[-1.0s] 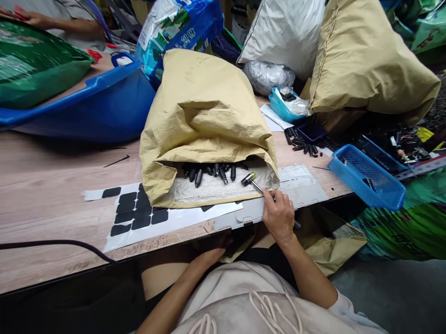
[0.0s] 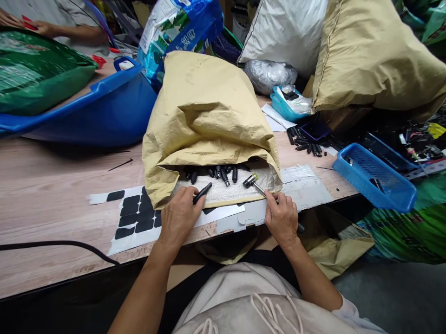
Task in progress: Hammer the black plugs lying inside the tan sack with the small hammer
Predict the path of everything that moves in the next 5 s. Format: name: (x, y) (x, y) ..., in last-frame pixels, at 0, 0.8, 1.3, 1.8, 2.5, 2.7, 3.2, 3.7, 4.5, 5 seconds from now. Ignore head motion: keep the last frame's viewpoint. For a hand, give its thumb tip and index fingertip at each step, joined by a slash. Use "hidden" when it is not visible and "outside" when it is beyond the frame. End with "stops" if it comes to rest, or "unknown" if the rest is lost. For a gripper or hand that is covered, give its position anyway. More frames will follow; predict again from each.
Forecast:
small hammer with black grip: (269, 198) (261, 202) (245, 207) (259, 202) (272, 196) stops
black plug: (202, 193) (226, 194) (225, 194) (226, 194) (231, 208) (254, 274) hidden hidden hidden hidden
black plug: (194, 176) (194, 176) (194, 176) (194, 176) (194, 176) (194, 176) (194, 176) (193, 175) (224, 194) (225, 194)
left hand: (204, 194)/(200, 195) (225, 198)/(225, 194) (225, 196)/(225, 196) (225, 197)/(226, 194) (228, 211)/(234, 212) (249, 269)/(251, 272) (236, 255)/(241, 246) (198, 172)/(193, 172) (223, 196)/(222, 194) (224, 198)/(222, 194)
right hand: (272, 203)/(266, 191) (263, 205)/(255, 192) (252, 211)/(239, 200) (262, 206)/(252, 194) (274, 197)/(268, 189) (274, 198)/(267, 189) (273, 198)/(267, 189) (273, 198)/(267, 189) (272, 198)/(267, 189) (269, 196)/(261, 186)

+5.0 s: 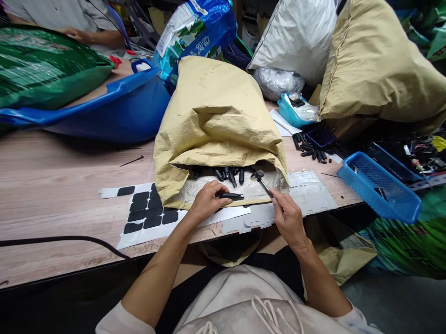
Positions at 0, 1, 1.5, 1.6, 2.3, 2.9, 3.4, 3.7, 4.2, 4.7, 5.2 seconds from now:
small hammer with black grip: (275, 199) (255, 209) (274, 202) (274, 202) (274, 201) (274, 201) (273, 201) (273, 201) stops
black plug: (231, 196) (229, 196) (231, 197) (231, 196) (230, 196) (230, 192) (242, 247) hidden hidden hidden hidden
left hand: (229, 199)/(228, 195) (229, 199)/(229, 196) (229, 199)/(227, 196) (229, 199)/(227, 197) (230, 199)/(227, 196) (229, 194)/(228, 196) (243, 250)/(243, 252) (241, 248)/(244, 244) (237, 224)/(236, 229) (231, 212)/(230, 216) (231, 211)/(231, 216)
right hand: (275, 200)/(268, 189) (261, 211)/(249, 201) (276, 201)/(271, 194) (276, 202)/(270, 194) (275, 203)/(270, 194) (274, 203)/(270, 193) (274, 203)/(270, 194) (274, 203)/(270, 194) (302, 176)/(295, 167) (293, 164)/(288, 155) (293, 163)/(290, 155)

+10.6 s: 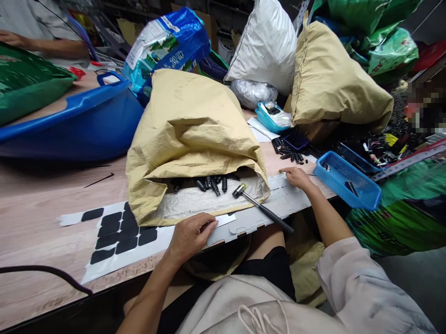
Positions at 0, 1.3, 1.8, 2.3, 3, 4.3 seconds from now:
small hammer with black grip: (260, 207) (260, 207) (260, 207) (260, 207) (260, 204) (241, 218)
black plug: (200, 186) (200, 186) (200, 186) (200, 186) (195, 194) (213, 205)
left hand: (215, 221)/(215, 225) (215, 221)/(215, 226) (215, 221)/(215, 226) (212, 215)/(212, 216) (197, 200)/(193, 199) (214, 208)/(214, 205)
right hand: (289, 174)/(281, 170) (287, 165)/(281, 159) (293, 169)/(286, 165) (284, 185)/(278, 182) (261, 206)/(258, 204) (247, 221)/(234, 207)

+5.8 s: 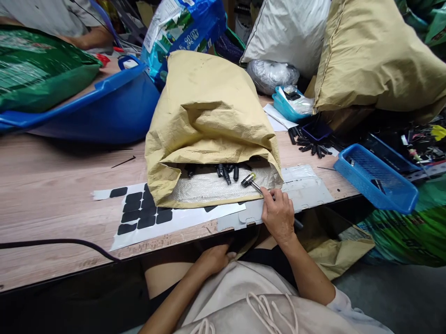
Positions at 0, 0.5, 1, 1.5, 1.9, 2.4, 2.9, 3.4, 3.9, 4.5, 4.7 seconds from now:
small hammer with black grip: (267, 197) (268, 197) (267, 195) (254, 204) (245, 206) (265, 195) (273, 196) (273, 196) (272, 196) (273, 195) (264, 197)
black plug: hidden hidden (224, 195) (226, 192) (225, 192) (226, 192) (245, 260) hidden hidden hidden hidden
black plug: hidden hidden hidden hidden hidden hidden hidden hidden (218, 167) (218, 192) (218, 191)
right hand: (268, 201)/(262, 188) (268, 200)/(262, 188) (269, 198)/(262, 188) (257, 206)/(247, 192) (251, 210)/(237, 196) (269, 199)/(260, 187) (275, 198)/(266, 186) (274, 199)/(266, 186) (273, 199)/(266, 186) (274, 195)/(266, 185) (266, 198)/(257, 186)

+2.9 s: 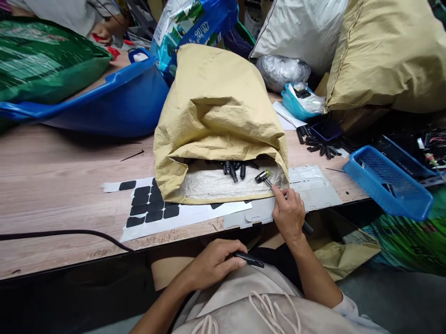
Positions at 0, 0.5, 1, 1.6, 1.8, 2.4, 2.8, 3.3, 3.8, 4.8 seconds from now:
small hammer with black grip: (279, 196) (279, 195) (278, 195) (279, 194) (271, 197) (248, 203) (256, 202) (278, 195) stops
black plug: hidden hidden (225, 164) (224, 189) (224, 188) (223, 187) (224, 187) (225, 188) (249, 258) hidden
left hand: (245, 256)/(245, 259) (245, 258)/(248, 255) (233, 163)/(225, 164) (227, 191)/(225, 187) (227, 191)/(225, 187) (226, 190)/(225, 191) (227, 190)/(226, 187) (228, 189)/(226, 187) (248, 258)/(249, 259) (237, 175)/(233, 174)
right hand: (281, 198)/(272, 185) (280, 198)/(272, 185) (279, 199)/(272, 186) (280, 195)/(272, 184) (273, 197)/(264, 184) (252, 206)/(238, 195) (261, 202)/(249, 191) (280, 196)/(271, 185) stops

